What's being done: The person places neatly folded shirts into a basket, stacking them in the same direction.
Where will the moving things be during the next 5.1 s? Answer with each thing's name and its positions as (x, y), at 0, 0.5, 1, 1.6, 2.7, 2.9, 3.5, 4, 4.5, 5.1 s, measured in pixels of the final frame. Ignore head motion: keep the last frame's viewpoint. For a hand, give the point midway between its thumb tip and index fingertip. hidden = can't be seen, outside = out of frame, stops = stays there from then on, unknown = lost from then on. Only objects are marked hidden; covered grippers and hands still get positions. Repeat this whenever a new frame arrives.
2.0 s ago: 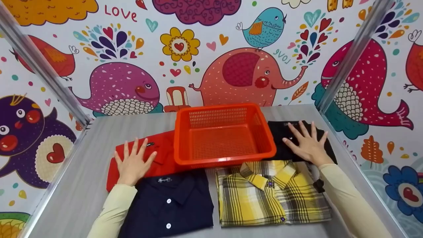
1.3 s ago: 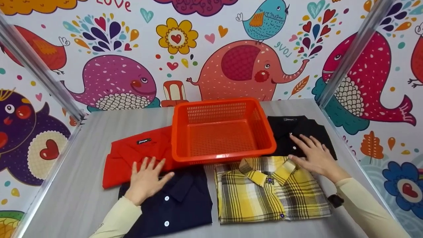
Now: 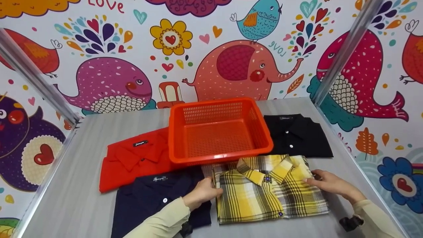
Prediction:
yellow plaid folded shirt: (270, 189) (270, 188) (269, 193) (258, 193) (228, 148) (226, 137) (221, 120) (220, 130) (217, 131) (215, 137)
left hand: (219, 190) (223, 191) (222, 197) (209, 200) (175, 156) (173, 145) (173, 126) (180, 132) (180, 133) (172, 135)
right hand: (307, 180) (305, 181) (305, 179) (301, 184) (272, 143) (269, 132) (261, 111) (253, 115) (251, 123) (254, 130)

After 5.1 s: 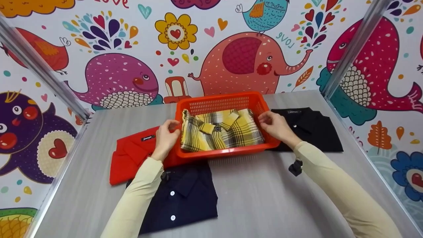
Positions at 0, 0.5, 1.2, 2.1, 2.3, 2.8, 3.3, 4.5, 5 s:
navy folded shirt: (174, 196) (174, 196) (174, 196) (174, 196) (174, 196) (174, 196) (169, 197) (194, 190) (205, 180)
left hand: (179, 130) (167, 142) (152, 157) (127, 187) (128, 191) (128, 194) (134, 193) (155, 185) (166, 177)
right hand: (261, 125) (262, 134) (259, 141) (232, 170) (224, 177) (210, 183) (206, 181) (225, 178) (239, 168)

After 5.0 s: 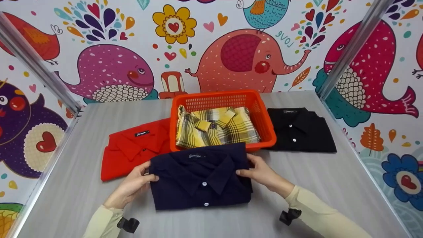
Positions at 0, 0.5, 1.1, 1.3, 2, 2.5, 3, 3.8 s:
navy folded shirt: (201, 178) (214, 165) (222, 147) (225, 141) (228, 119) (227, 122) (227, 123) (224, 127)
left hand: (160, 173) (171, 162) (179, 145) (183, 140) (185, 119) (187, 121) (188, 122) (170, 130)
right hand: (235, 167) (249, 155) (258, 137) (261, 131) (267, 108) (266, 115) (264, 120) (290, 130)

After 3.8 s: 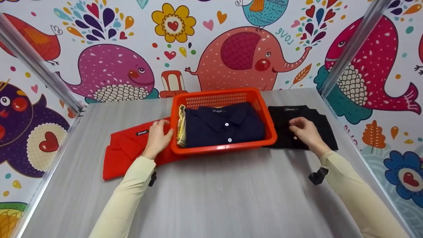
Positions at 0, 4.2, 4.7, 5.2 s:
black folded shirt: (301, 129) (312, 155) (315, 159) (323, 164)
left hand: (171, 129) (279, 155) (275, 155) (286, 159)
right hand: (290, 128) (341, 159) unknown

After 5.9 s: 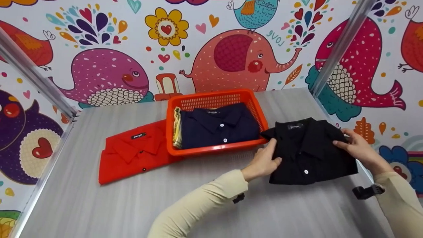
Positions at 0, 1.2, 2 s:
black folded shirt: (309, 152) (236, 118) (218, 120)
left hand: (280, 155) (198, 117) (184, 117)
right hand: (333, 140) (272, 110) (251, 111)

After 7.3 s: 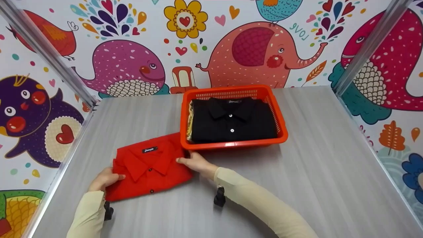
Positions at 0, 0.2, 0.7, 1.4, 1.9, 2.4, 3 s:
red folded shirt: (149, 167) (151, 172) (152, 171) (154, 165) (166, 156) (197, 145) (230, 131)
right hand: (180, 156) (179, 161) (179, 163) (182, 158) (198, 150) (235, 139) (267, 126)

